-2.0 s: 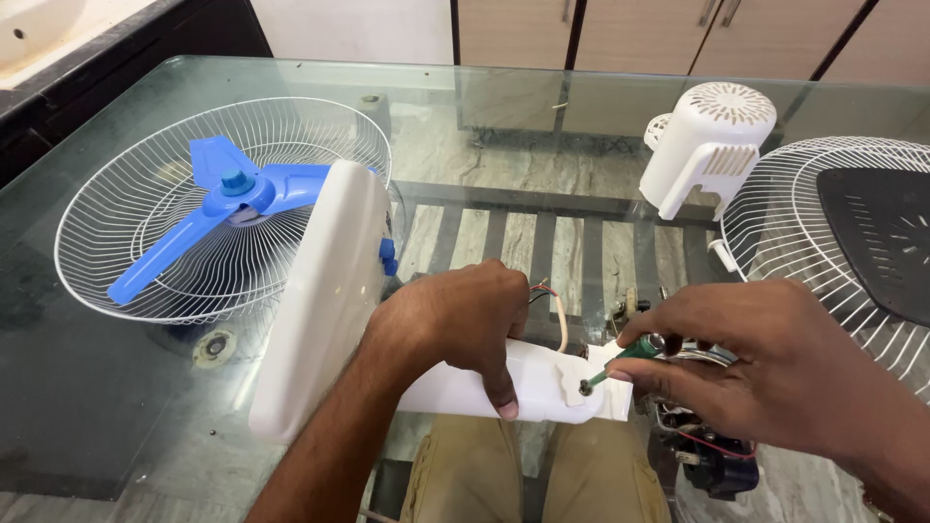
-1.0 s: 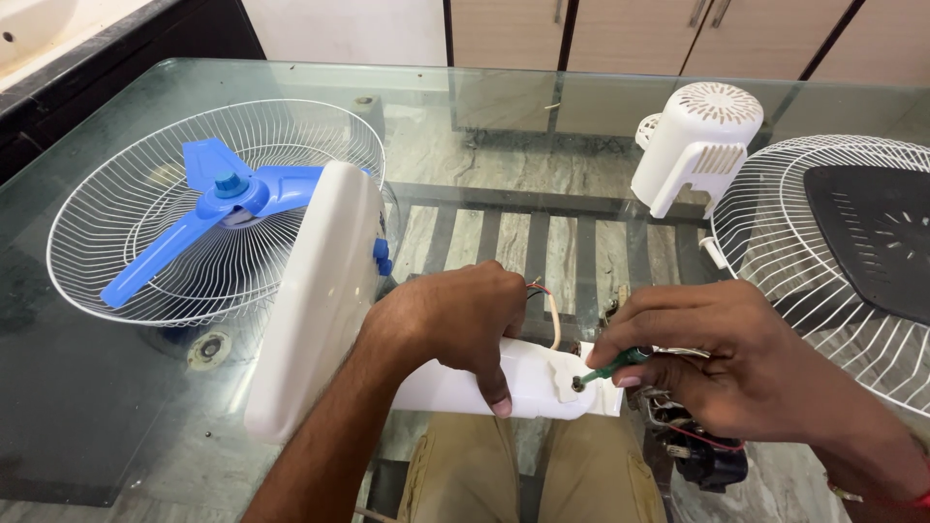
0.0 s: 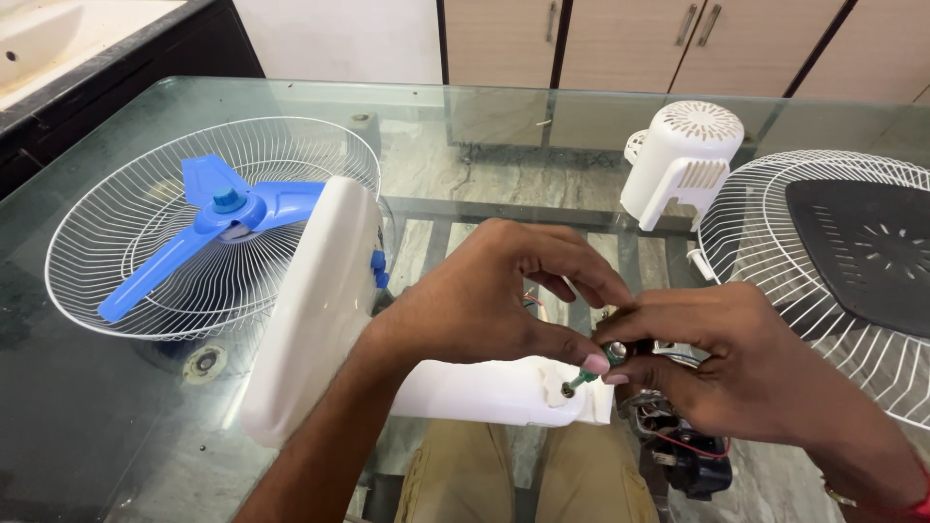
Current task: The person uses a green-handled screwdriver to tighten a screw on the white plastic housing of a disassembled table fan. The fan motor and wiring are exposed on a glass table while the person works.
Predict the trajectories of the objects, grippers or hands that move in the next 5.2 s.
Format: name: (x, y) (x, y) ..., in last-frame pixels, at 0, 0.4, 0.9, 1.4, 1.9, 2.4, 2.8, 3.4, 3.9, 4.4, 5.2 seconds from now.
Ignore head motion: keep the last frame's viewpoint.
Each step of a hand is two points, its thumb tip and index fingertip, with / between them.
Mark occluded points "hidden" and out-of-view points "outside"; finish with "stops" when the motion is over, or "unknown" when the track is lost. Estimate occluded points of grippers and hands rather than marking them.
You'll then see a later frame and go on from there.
left hand: (600, 369)/(627, 302) (595, 351)/(620, 326) (605, 371)/(605, 345) (598, 345)/(604, 326) (570, 379)/(591, 354) (549, 395)/(578, 301) (485, 430)/(487, 380) (485, 436)/(497, 381) (561, 422)/(588, 351) (573, 405)/(600, 381) (580, 387)/(595, 357)
right hand: (622, 380)/(594, 351) (601, 375)/(616, 345) (613, 377)/(598, 350) (608, 370)/(607, 341) (619, 379)/(604, 340) (615, 366)/(616, 327) (618, 382)/(615, 344) (632, 398)/(613, 363) (611, 407)/(611, 367) (623, 397)/(606, 355) (620, 385)/(614, 357)

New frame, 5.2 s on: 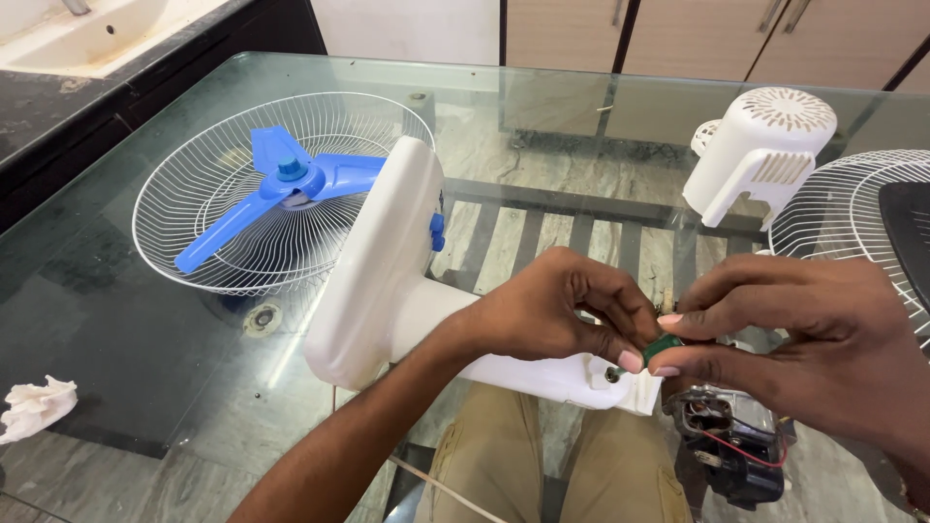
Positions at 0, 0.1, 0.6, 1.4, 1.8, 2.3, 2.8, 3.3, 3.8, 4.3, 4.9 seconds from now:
right hand: (678, 367)/(674, 338) (680, 370)/(671, 336) (683, 357)/(692, 338) (685, 373)/(691, 337) (678, 352)/(700, 344) (682, 375)/(694, 363) (688, 370)/(698, 340) (694, 365)/(693, 335) (681, 376)/(696, 339) (678, 378)/(665, 343) (678, 365)/(679, 336)

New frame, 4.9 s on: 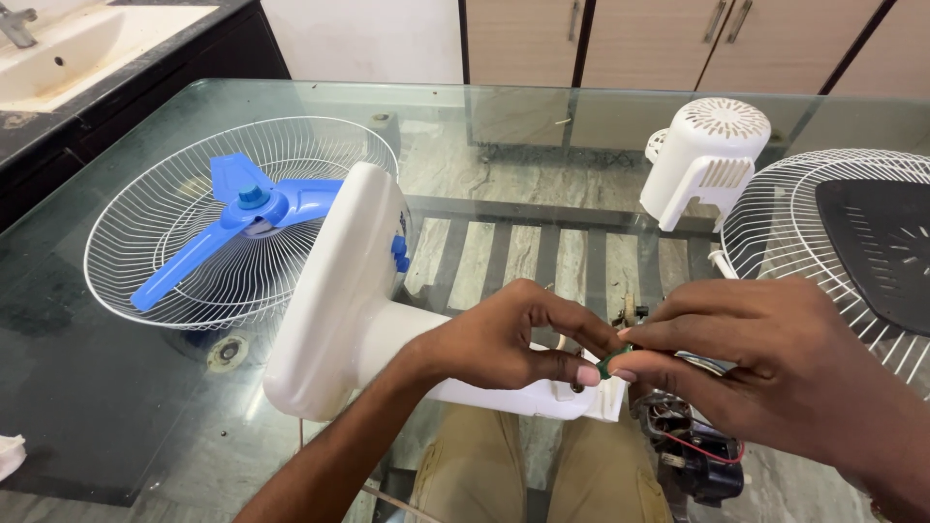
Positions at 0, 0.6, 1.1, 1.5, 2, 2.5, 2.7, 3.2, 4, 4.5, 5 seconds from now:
left hand: (594, 385)/(622, 353) (598, 382)/(620, 352) (597, 400)/(613, 354) (600, 382)/(617, 360) (602, 383)/(629, 340) (596, 377)/(622, 346) (595, 384)/(623, 350) (598, 384)/(616, 340) (598, 381)/(620, 342) (600, 376)/(628, 331) (598, 381)/(620, 348)
right hand: (632, 380)/(632, 351) (629, 376)/(648, 341) (642, 379)/(628, 350) (640, 387)/(654, 331) (648, 369)/(636, 335) (642, 381)/(620, 347) (634, 394)/(653, 339) (636, 382)/(642, 350) (629, 390)/(648, 327) (641, 368)/(635, 339) (630, 381)/(649, 330)

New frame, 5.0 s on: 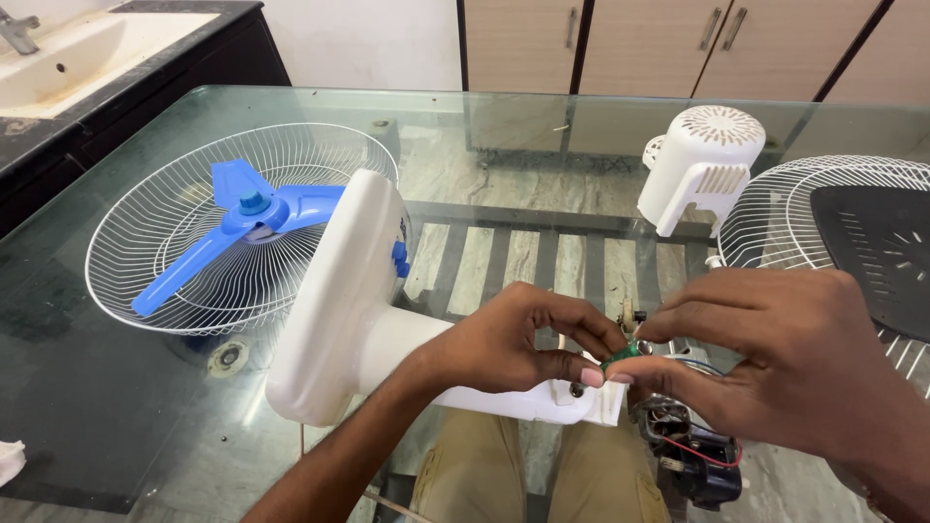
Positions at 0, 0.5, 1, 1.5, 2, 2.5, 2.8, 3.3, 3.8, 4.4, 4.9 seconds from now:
left hand: (597, 386)/(619, 353) (601, 401)/(626, 342) (593, 381)/(624, 341) (596, 400)/(619, 343) (592, 387)/(619, 331) (596, 395)/(614, 331) (598, 388)/(625, 318) (597, 386)/(617, 332) (593, 385)/(625, 313) (597, 389)/(608, 337) (594, 383)/(623, 324)
right hand: (629, 386)/(648, 336) (636, 385)/(622, 355) (627, 402)/(638, 341) (634, 387)/(629, 358) (636, 385)/(629, 347) (635, 374)/(627, 342) (662, 372)/(615, 336) (629, 381)/(629, 339) (641, 379)/(614, 358) (633, 386)/(630, 351) (658, 374)/(608, 355)

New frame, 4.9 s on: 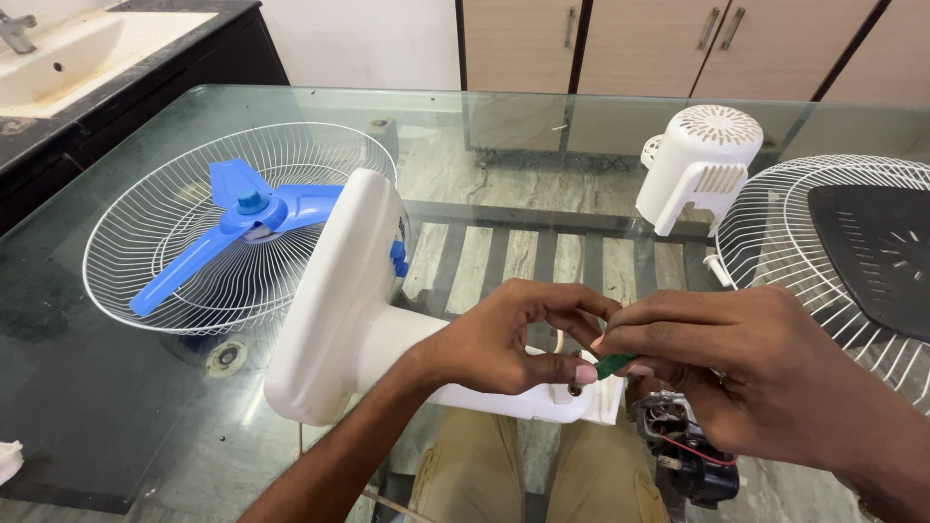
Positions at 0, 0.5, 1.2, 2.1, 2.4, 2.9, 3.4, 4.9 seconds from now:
left hand: (594, 382)/(623, 322) (592, 385)/(606, 337) (589, 379)/(622, 321) (592, 398)/(618, 311) (589, 382)/(623, 308) (594, 385)/(612, 332) (590, 386)/(619, 307) (594, 392)/(605, 336)
right hand: (657, 373)/(607, 354) (627, 386)/(627, 349) (667, 370)/(603, 356) (669, 368)/(612, 350) (659, 374)/(611, 357) (629, 386)/(627, 340) (668, 369)/(611, 336) (633, 396)/(631, 357)

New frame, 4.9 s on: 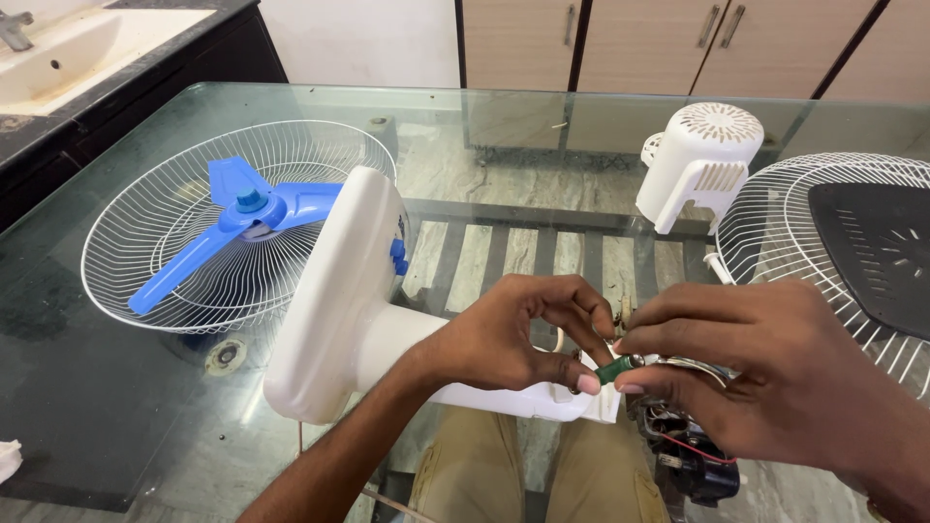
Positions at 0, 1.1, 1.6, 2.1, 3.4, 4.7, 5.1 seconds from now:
left hand: (595, 391)/(606, 335) (595, 396)/(598, 335) (590, 385)/(619, 322) (595, 403)/(604, 330) (596, 393)/(625, 313) (595, 399)/(614, 328) (594, 401)/(619, 329)
right hand: (634, 395)/(632, 356) (641, 392)/(620, 364) (668, 375)/(603, 362) (632, 389)/(616, 362) (639, 383)/(636, 341) (647, 369)/(610, 356) (631, 389)/(626, 353)

